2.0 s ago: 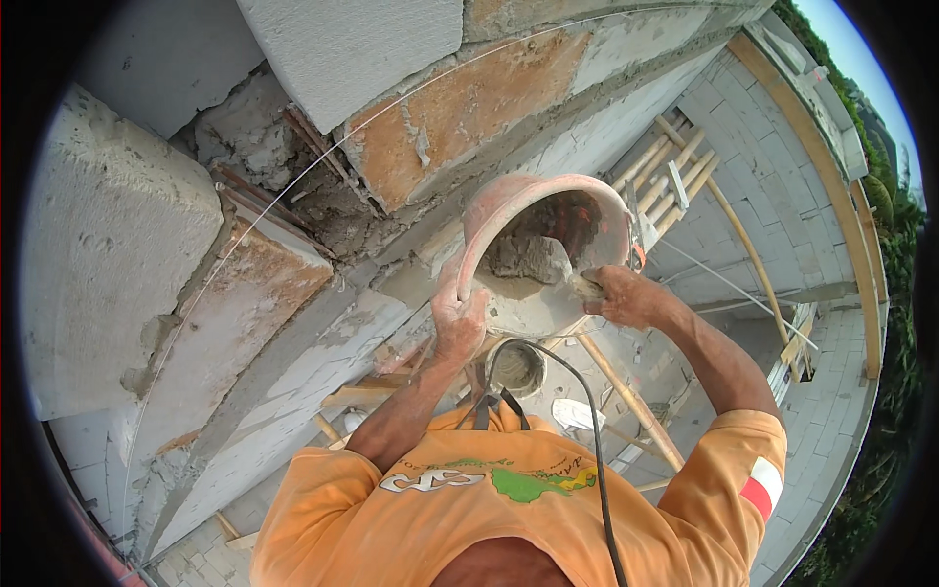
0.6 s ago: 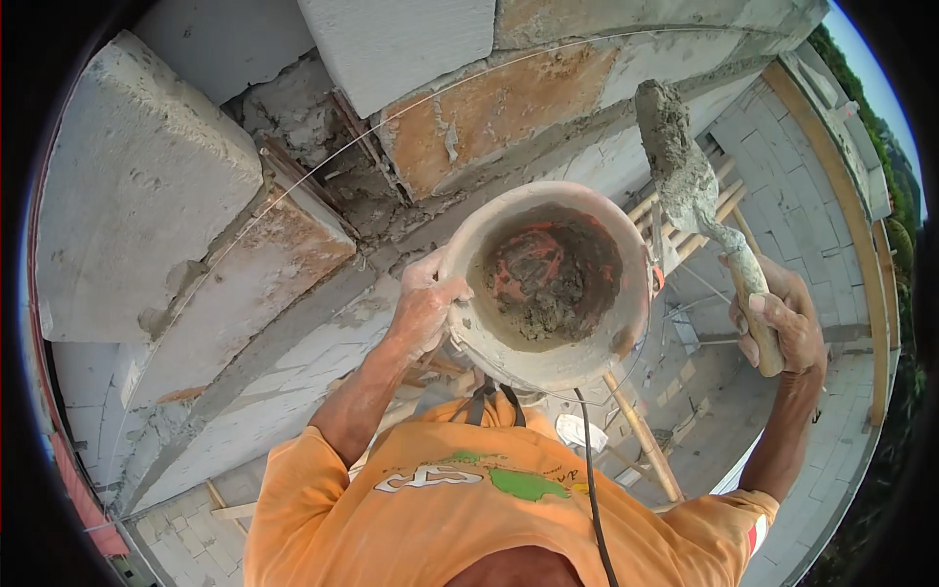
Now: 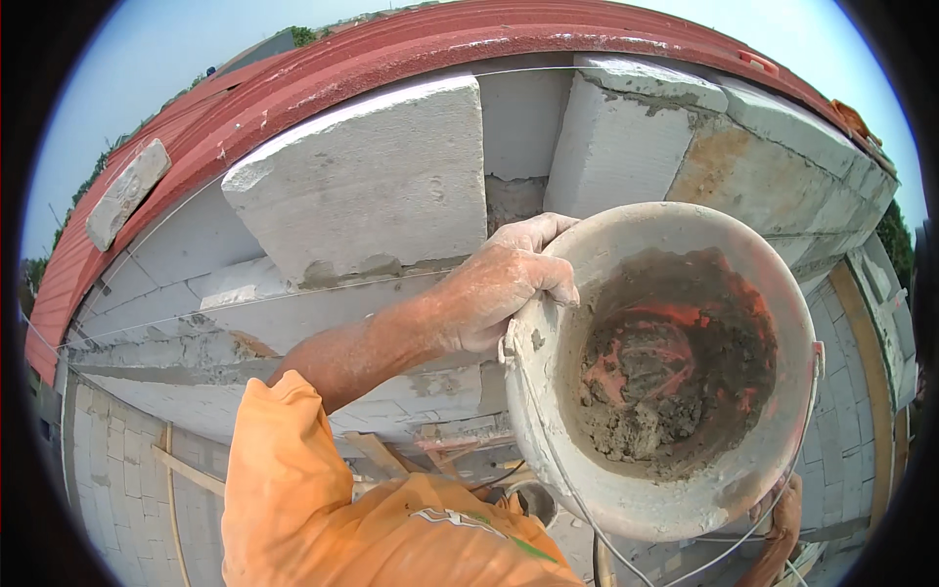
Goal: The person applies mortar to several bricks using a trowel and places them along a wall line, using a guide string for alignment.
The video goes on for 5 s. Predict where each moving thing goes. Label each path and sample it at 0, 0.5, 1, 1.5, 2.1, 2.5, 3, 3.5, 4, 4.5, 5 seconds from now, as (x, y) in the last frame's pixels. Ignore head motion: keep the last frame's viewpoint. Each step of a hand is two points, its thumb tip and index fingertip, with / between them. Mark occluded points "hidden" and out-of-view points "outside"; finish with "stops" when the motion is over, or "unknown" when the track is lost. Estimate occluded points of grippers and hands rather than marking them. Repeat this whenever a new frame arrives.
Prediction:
red plastic mortar bucket: (663, 367) (756, 16) outside outside outside stops
masonry trowel with wooden handle: (734, 413) (731, 429) (715, 448) (705, 445) (701, 437) (719, 428) (764, 389) (846, 205) (810, 111) (783, 122) (785, 133)
left hand: (573, 292)/(592, 245) outside outside outside outside (513, 56)/(554, 15) (538, 12)/(599, 32) (539, 7)/(580, 16) (530, 7)/(576, 8) (526, 6)/(574, 5) (515, 4)/(567, 8)
right hand: (777, 472)/(768, 463) (737, 457)/(727, 454) (717, 476)/(710, 477) (706, 472)/(699, 475) (701, 465)/(695, 462) (715, 462)/(708, 460) (761, 436)/(753, 431) (870, 252)/(855, 254) (839, 176)/(836, 172) (809, 201)/(813, 156) (825, 199)/(813, 157)

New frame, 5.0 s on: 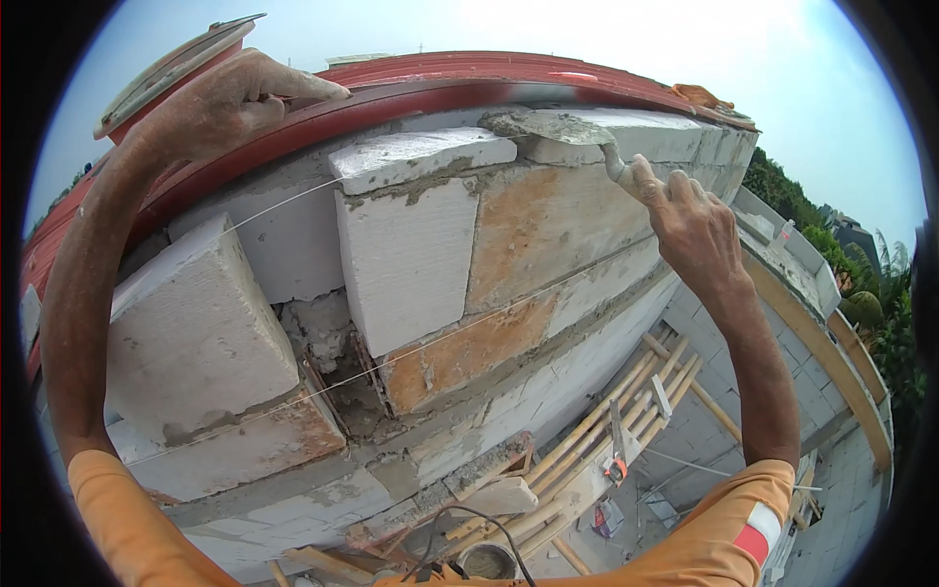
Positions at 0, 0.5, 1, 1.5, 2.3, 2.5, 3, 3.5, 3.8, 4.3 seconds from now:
masonry trowel with wooden handle: (602, 147) (631, 142) (593, 140) (609, 145) (584, 278) (534, 273) (530, 295) (637, 255) (660, 173) (580, 142)
left hand: (266, 112)/(323, 96) (273, 116)/(327, 96) (272, 114)/(324, 99) (270, 119)/(326, 99) (271, 121)/(318, 104) (271, 118)/(319, 101) (277, 116)/(321, 100) (285, 120)/(330, 110) (296, 113)/(336, 107) (306, 110)/(350, 108)
right hand: (664, 199)/(639, 162) (696, 192)/(671, 156) (664, 188)/(632, 149) (678, 187)/(648, 152) (609, 332)/(572, 321) (554, 313)/(514, 310) (536, 339)/(514, 336) (621, 316)/(650, 284) (676, 246)/(698, 197) (633, 226)/(628, 163)

